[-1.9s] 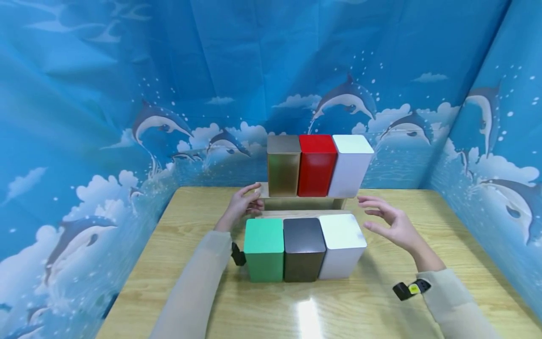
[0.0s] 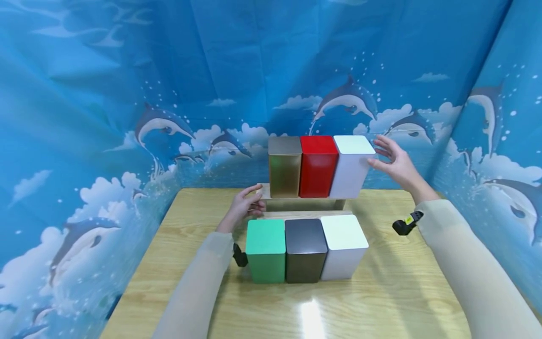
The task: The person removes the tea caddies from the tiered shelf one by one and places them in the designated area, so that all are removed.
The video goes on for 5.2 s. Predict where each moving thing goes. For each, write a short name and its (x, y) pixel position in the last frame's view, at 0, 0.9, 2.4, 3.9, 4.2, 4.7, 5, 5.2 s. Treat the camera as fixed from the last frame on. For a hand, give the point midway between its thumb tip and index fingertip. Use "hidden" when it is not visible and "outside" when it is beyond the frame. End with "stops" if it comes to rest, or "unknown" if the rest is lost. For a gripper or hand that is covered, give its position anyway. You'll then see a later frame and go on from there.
silver-white tea caddy: (351, 167) (351, 167) (354, 169) (365, 189) (369, 194) (384, 202) (389, 215) (391, 223)
right hand: (373, 147) (361, 138) (360, 147) (374, 182) (377, 190) (391, 199) (395, 208) (398, 215)

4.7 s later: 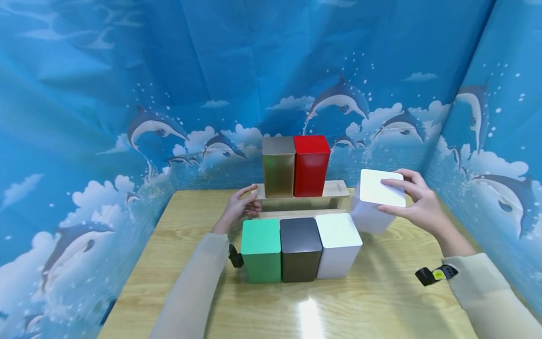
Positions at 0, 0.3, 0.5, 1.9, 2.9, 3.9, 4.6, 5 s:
silver-white tea caddy: (376, 200) (381, 212) (384, 220) (375, 244) stops
right hand: (383, 196) (387, 205) (390, 212) (382, 236) (386, 231) (380, 206) (361, 192) (349, 181)

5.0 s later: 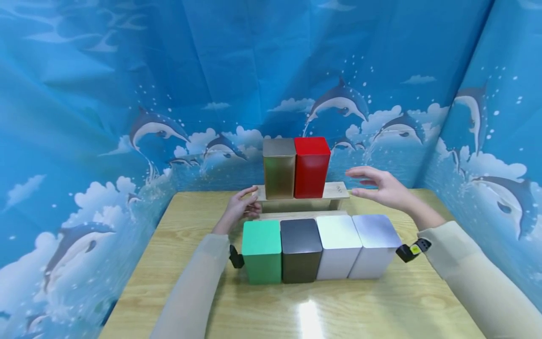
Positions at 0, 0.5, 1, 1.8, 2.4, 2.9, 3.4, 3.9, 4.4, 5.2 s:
red tea caddy: (312, 168) (312, 168) (312, 168) (312, 168) (311, 168) (318, 168) (326, 171) (335, 173) (345, 174) (368, 180)
right hand: (349, 183) (339, 168) (330, 155) (318, 142) (314, 146) (322, 149) (329, 153) (338, 153) (348, 155) (375, 160)

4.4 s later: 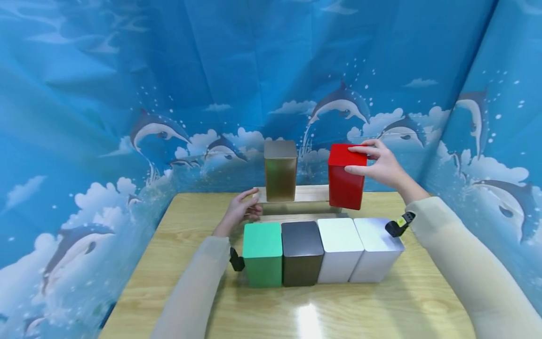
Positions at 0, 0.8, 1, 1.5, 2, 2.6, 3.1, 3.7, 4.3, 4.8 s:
red tea caddy: (347, 176) (370, 182) (375, 183) (391, 195) (403, 210) (414, 228) (422, 239) (429, 251) (425, 251) (422, 249)
right hand: (349, 157) (376, 163) (383, 164) (397, 175) (408, 190) (416, 210) (425, 220) (429, 234) (428, 241) (421, 236)

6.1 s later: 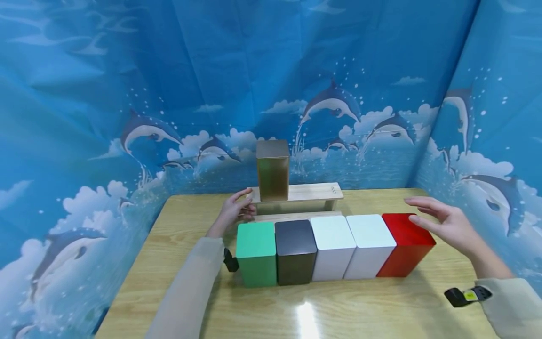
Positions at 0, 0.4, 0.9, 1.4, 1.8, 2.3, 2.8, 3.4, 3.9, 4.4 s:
right hand: (408, 211) (394, 204) (372, 197) (352, 186) (332, 176) (311, 167) (298, 152) (282, 145) (275, 143) (275, 148)

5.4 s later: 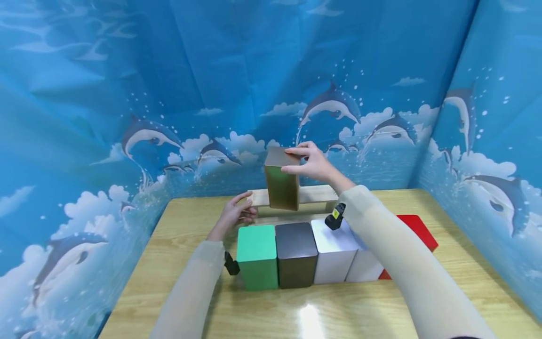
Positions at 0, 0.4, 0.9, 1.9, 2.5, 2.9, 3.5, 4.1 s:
gold tea caddy: (283, 178) (296, 176) (311, 175) (353, 169) (387, 167) (425, 170) (458, 189) (468, 221)
right hand: (284, 158) (296, 157) (314, 156) (363, 149) (403, 149) (447, 153) (484, 172) (485, 204)

